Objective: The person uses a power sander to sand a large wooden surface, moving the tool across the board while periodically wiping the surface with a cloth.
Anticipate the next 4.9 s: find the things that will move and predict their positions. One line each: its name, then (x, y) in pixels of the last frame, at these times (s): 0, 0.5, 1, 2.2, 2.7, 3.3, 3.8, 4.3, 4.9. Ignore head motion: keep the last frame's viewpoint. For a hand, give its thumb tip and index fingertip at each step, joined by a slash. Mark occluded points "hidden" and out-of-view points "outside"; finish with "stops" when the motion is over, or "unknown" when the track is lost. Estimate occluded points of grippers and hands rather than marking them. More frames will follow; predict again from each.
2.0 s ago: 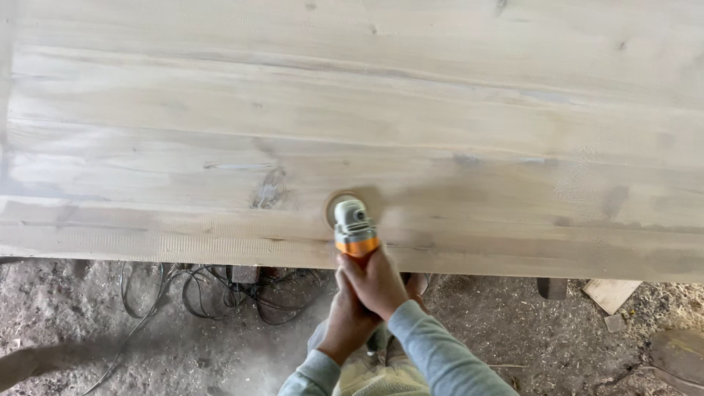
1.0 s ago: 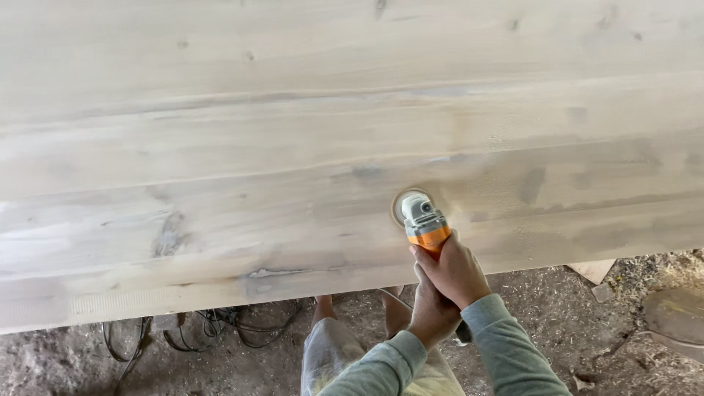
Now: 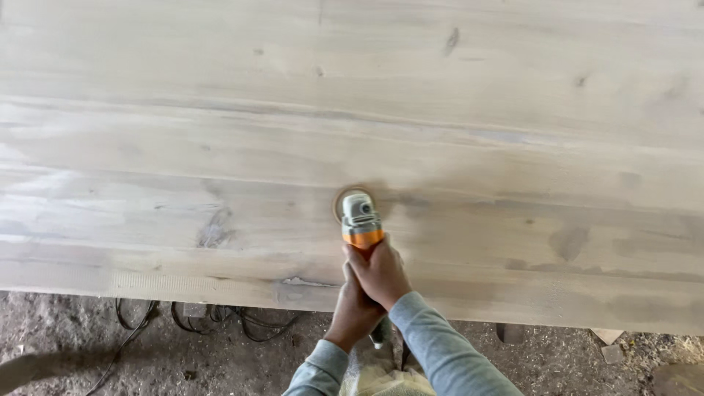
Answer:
orange and gray power sander: (363, 233) (380, 229) (453, 233) (542, 227) (474, 224) (433, 238) (539, 241) (610, 246) (682, 264)
left hand: (396, 292)/(369, 265) (429, 280)/(415, 261) (515, 287)/(481, 259) (569, 294)/(525, 258) (501, 288)/(462, 254) (488, 287)/(467, 268) (599, 301)/(557, 271) (682, 314)/(631, 277) outside/(672, 294)
right hand: (347, 250)/(365, 244) (370, 249)/(393, 240) (444, 252)/(465, 245) (525, 237)/(527, 235) (459, 234)/(467, 229) (429, 258)/(442, 248) (528, 256)/(544, 253) (598, 260)/(615, 255) (665, 270)/(671, 268)

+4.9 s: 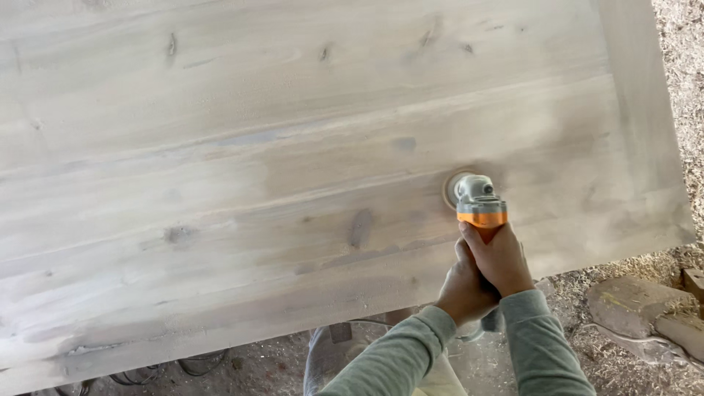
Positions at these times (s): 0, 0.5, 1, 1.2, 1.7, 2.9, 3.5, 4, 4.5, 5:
orange and gray power sander: (482, 215) (386, 224) (282, 240) (247, 244) (304, 252) (410, 241) (307, 252) (243, 271) (302, 278) (369, 273)
left hand: (515, 284)/(476, 246) (419, 290)/(381, 252) (317, 298)/(285, 271) (286, 295)/(261, 270) (353, 305)/(334, 276) (431, 312)/(401, 273) (335, 316)/(305, 280) (287, 317)/(265, 294) (353, 326)/(341, 304) (423, 332)/(398, 301)
right hand: (463, 225)/(479, 219) (371, 236)/(390, 225) (265, 258)/(288, 246) (229, 266)/(254, 253) (294, 271)/(316, 258) (392, 252)/(406, 246) (289, 267)/(315, 257) (226, 295)/(250, 279) (291, 298)/(312, 285) (356, 292)/(379, 280)

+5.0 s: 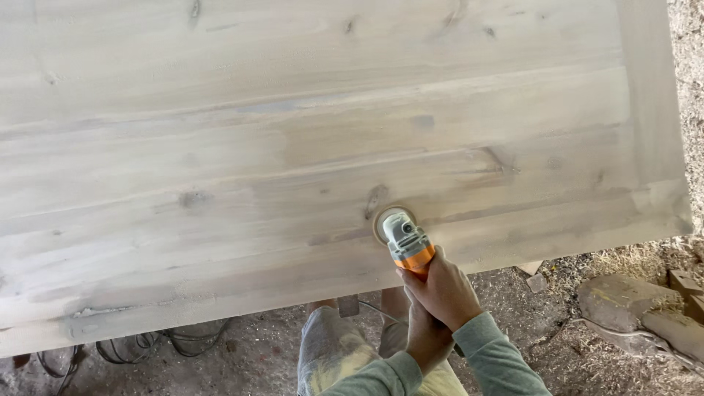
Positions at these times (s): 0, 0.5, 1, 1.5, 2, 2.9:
orange and gray power sander: (412, 253) (479, 247) (485, 249) (411, 259) (317, 262) (262, 273)
left hand: (470, 308)/(442, 280) (519, 310)/(483, 278) (517, 320)/(478, 279) (437, 355)/(440, 341) (362, 355)/(373, 328) (322, 352)/(336, 321)
right hand: (401, 270)/(422, 260) (463, 261)/(482, 254) (469, 262)/(482, 257) (395, 277)/(417, 268) (290, 286)/(316, 272) (234, 300)/(263, 283)

